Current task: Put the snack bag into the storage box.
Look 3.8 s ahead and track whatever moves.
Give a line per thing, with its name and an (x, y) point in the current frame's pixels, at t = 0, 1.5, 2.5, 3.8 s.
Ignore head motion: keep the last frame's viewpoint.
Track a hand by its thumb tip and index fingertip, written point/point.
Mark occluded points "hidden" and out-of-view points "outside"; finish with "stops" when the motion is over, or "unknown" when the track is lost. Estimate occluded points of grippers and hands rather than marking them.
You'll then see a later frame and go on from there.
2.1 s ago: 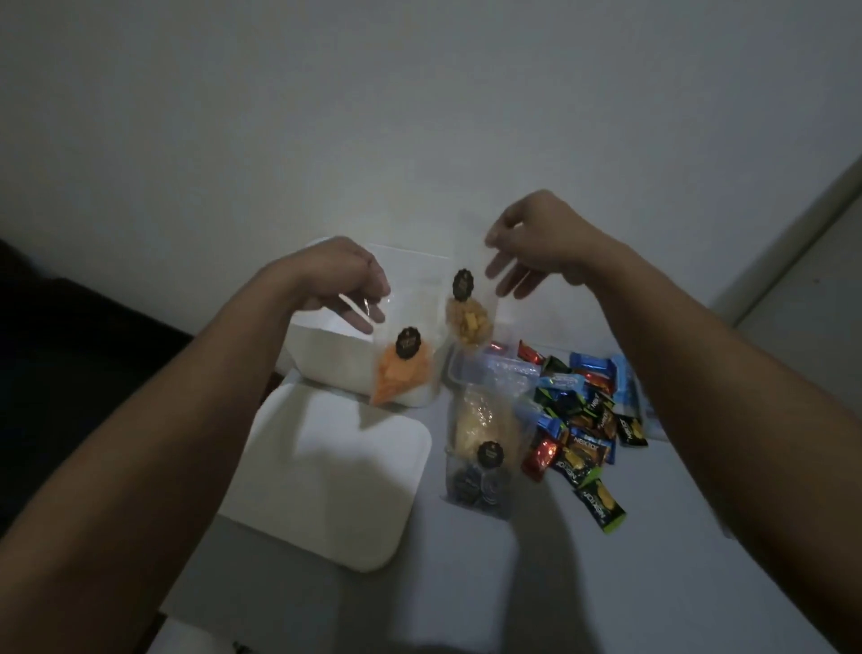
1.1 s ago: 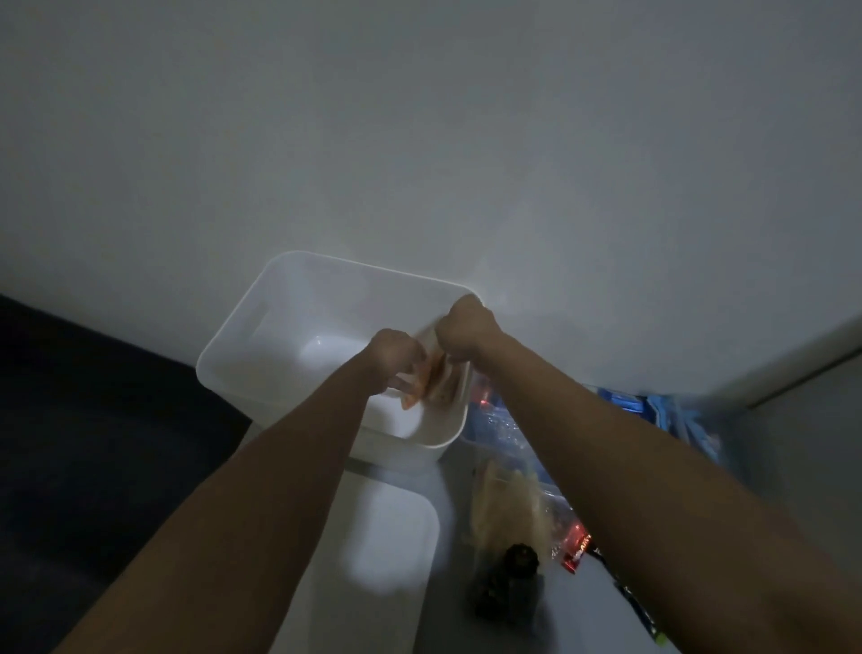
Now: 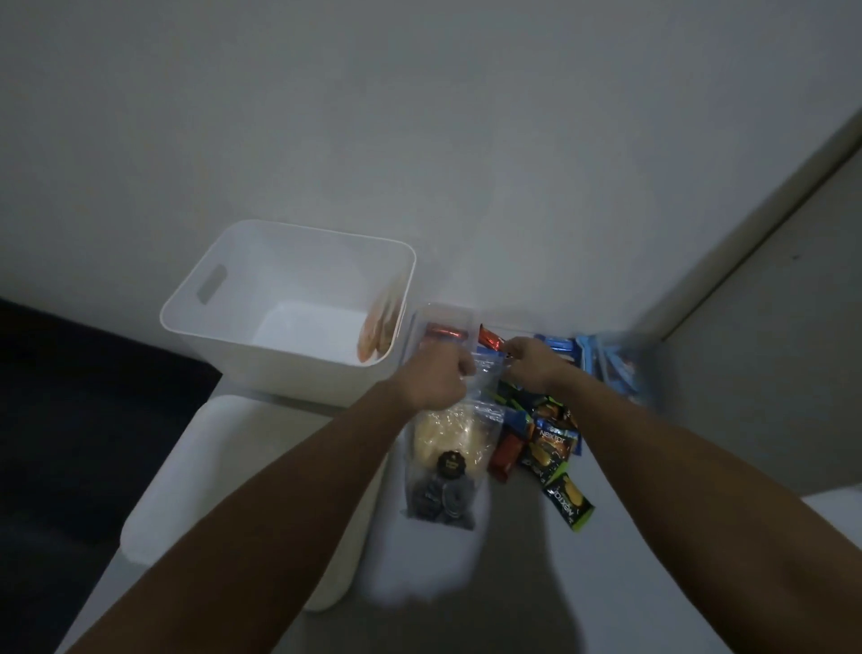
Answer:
clear bag of dark cookies: (443, 491) (319, 302) (330, 345) (350, 347)
clear bag of yellow snacks: (453, 432) (399, 268) (357, 339) (378, 340)
left hand: (456, 378)/(475, 370) (317, 216)/(313, 231) (350, 314)/(345, 333) (376, 260)/(365, 278)
right hand: (499, 377)/(503, 356) (411, 160)/(415, 170) (356, 313)/(367, 320) (447, 286)/(458, 303)

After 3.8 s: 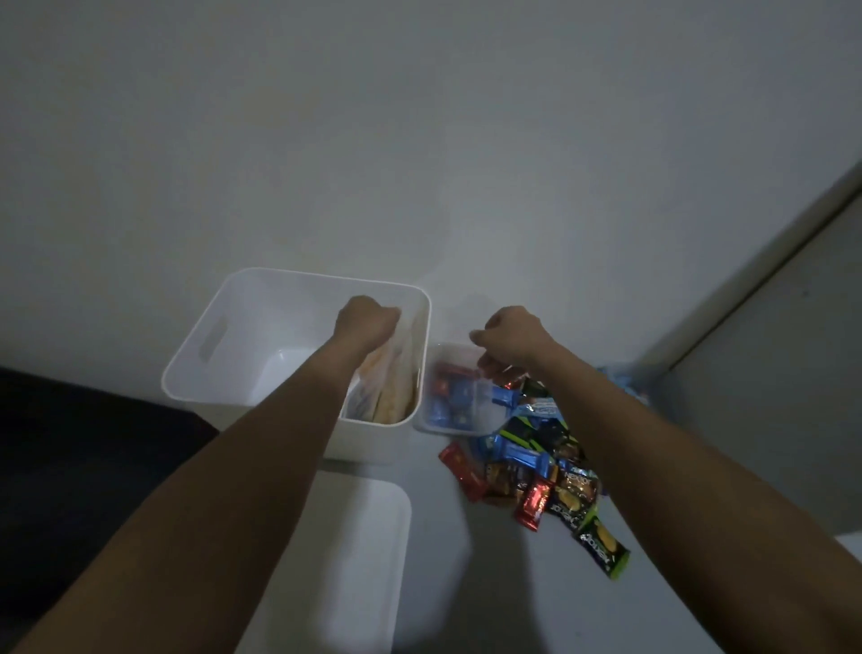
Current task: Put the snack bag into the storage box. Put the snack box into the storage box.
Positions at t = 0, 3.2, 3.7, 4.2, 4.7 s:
clear snack box with red and blue packets: (455, 391) (471, 400) (520, 341) (341, 310) (288, 368)
clear snack box with light blue packets: (624, 383) (474, 373) (522, 310) (337, 284) (281, 340)
left hand: (398, 310)/(383, 327) (472, 391)/(478, 399) (525, 330)/(506, 343) (308, 291)/(302, 306) (243, 361)/(248, 357)
right hand: (474, 334)/(485, 351) (506, 362)/(506, 371) (568, 290)/(563, 299) (353, 262)/(371, 265) (290, 337)/(307, 338)

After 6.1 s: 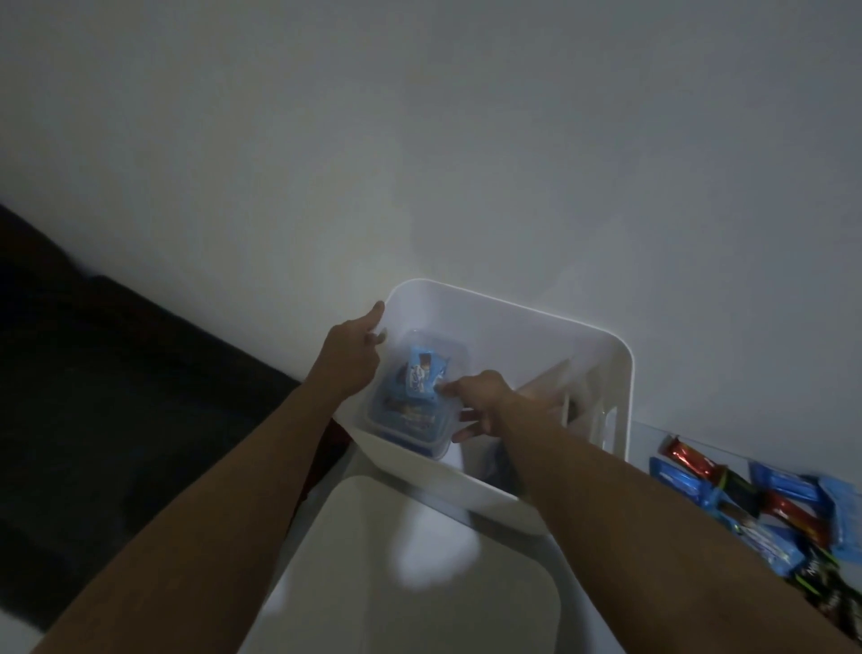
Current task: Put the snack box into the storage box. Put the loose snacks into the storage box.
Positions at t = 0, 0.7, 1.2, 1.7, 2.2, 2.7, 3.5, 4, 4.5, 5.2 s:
handful of red and blue snack packets: (680, 603) (680, 603) (680, 603) (680, 603) (671, 590) (659, 580) (674, 569) (722, 496) (542, 392) (494, 447)
handful of black, yellow and blue snack packets: outside outside outside outside outside (792, 626) (815, 612) (861, 527) (641, 368) (499, 410)
left hand: (368, 340)/(376, 301) (363, 347)/(372, 302) (534, 394)/(524, 377) (755, 578)/(757, 546) outside/(699, 589) outside/(715, 575) (703, 606)/(704, 595) (745, 535)/(746, 509) (553, 432)/(553, 406) (519, 419)/(492, 391)
right hand: (433, 392)/(445, 398) (440, 383)/(457, 394) (619, 400)/(613, 400) (858, 610)/(841, 602) outside/(840, 649) outside/(791, 597) outside/(838, 647) outside (678, 437)/(693, 393) (572, 385)/(578, 358)

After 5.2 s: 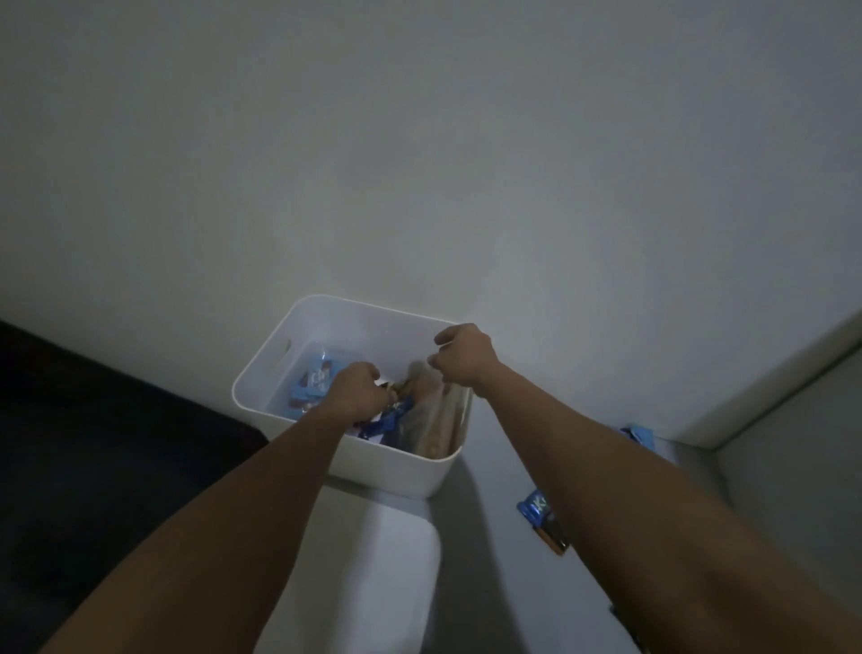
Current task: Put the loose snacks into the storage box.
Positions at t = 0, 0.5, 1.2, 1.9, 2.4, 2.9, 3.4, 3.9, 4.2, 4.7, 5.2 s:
handful of black-green, brown and blue snack packets: (544, 519) (544, 519) (558, 507) (545, 505) (540, 405) (390, 344) (383, 423) stops
handful of brown and black snack packets: (643, 531) (643, 531) (630, 511) (637, 515) (614, 409) (461, 333) (396, 395) stops
left hand: (395, 394)/(377, 378) (536, 415)/(530, 390) (591, 562)/(581, 479) (563, 517)/(563, 510) (546, 434)/(556, 429) (390, 373)/(399, 365) (385, 395)/(386, 374) (550, 470)/(557, 424) (590, 565)/(592, 507) (604, 589)/(609, 528) (592, 538)/(590, 460)
right hand: (430, 362)/(438, 344) (583, 424)/(590, 414) (628, 555)/(627, 477) (639, 521)/(639, 511) (617, 437)/(614, 413) (458, 356)/(455, 332) (425, 372)/(431, 328) (599, 477)/(596, 430) (670, 589)/(661, 527) (663, 652)/(644, 574) (642, 534)/(649, 479)

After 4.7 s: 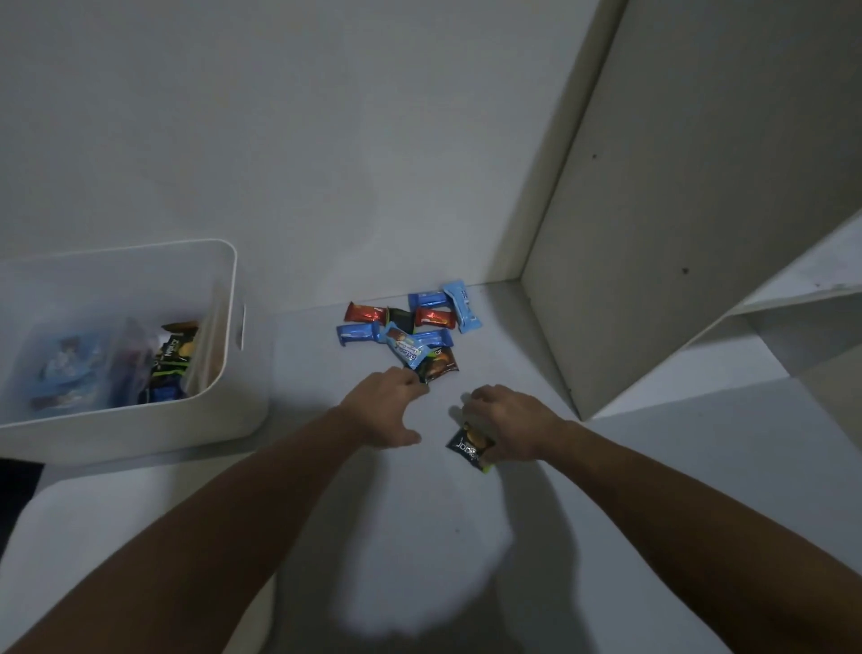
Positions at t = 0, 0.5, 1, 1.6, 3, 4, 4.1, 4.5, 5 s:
small bunch of red and blue snack packets: (362, 322) (362, 322) (365, 324) (387, 374) (87, 321) (163, 377) stops
handful of light blue, red and dark blue snack packets: (443, 318) (443, 318) (442, 322) (454, 357) (149, 276) (181, 334) stops
pair of light blue and black-green snack packets: (411, 355) (411, 355) (411, 355) (411, 355) (411, 355) (411, 355) (411, 355) (422, 389) (414, 386)
left hand: (425, 433)/(427, 381) (416, 396)/(405, 328) (400, 386)/(392, 320) (389, 396)/(395, 382) (85, 338)/(81, 329) (390, 376)/(378, 328) (413, 401)/(400, 351) (436, 426)/(418, 370) (423, 432)/(421, 384)
right hand: (484, 457)/(464, 405) (458, 374)/(458, 324) (441, 379)/(426, 316) (457, 363)/(442, 340) (121, 306)/(120, 281) (441, 383)/(437, 333) (465, 409)/(457, 353) (478, 448)/(470, 386) (459, 381)/(437, 330)

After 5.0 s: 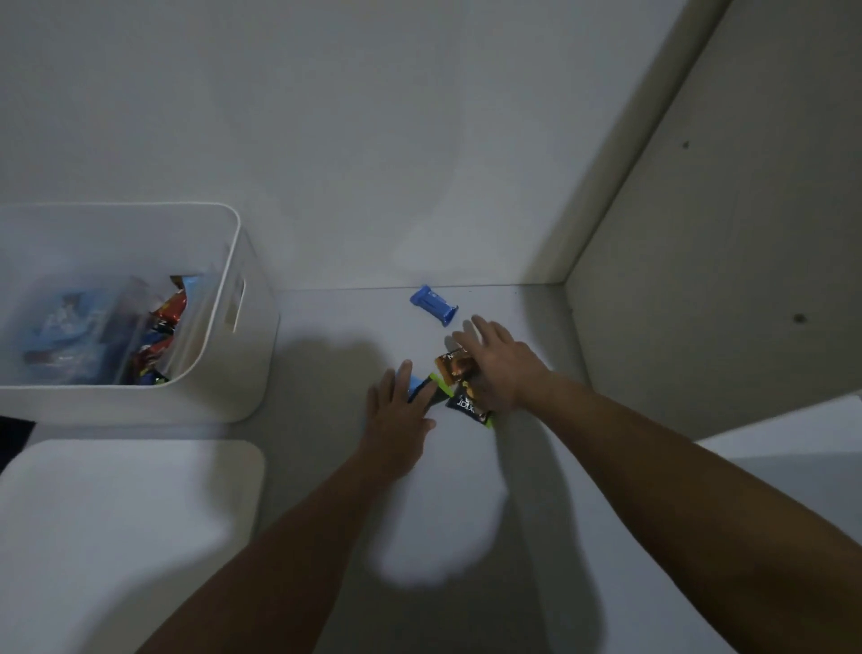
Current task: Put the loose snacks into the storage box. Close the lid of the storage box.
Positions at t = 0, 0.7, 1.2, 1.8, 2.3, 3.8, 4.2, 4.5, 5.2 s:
pair of light blue and black-green snack packets: (424, 390) (400, 373) (385, 333) (195, 237) (182, 318) stops
bunch of blue, brown and black snack packets: (462, 376) (443, 351) (432, 321) (266, 219) (215, 292) stops
white storage box lid: (114, 546) (114, 546) (114, 546) (114, 546) (114, 546) (114, 546) (111, 561) (85, 584) outside
left hand: (425, 445)/(430, 391) (381, 389)/(401, 374) (355, 348)/(381, 336) (100, 263)/(132, 232) (66, 309)/(62, 260) (6, 609)/outside (8, 610)/outside outside outside
right hand: (474, 395)/(456, 333) (454, 379)/(446, 357) (445, 337)/(438, 326) (221, 238)/(216, 221) (114, 283)/(108, 254) (212, 580)/(208, 485) (201, 540)/(254, 473) (213, 523)/(234, 515) (59, 526)/(80, 468)

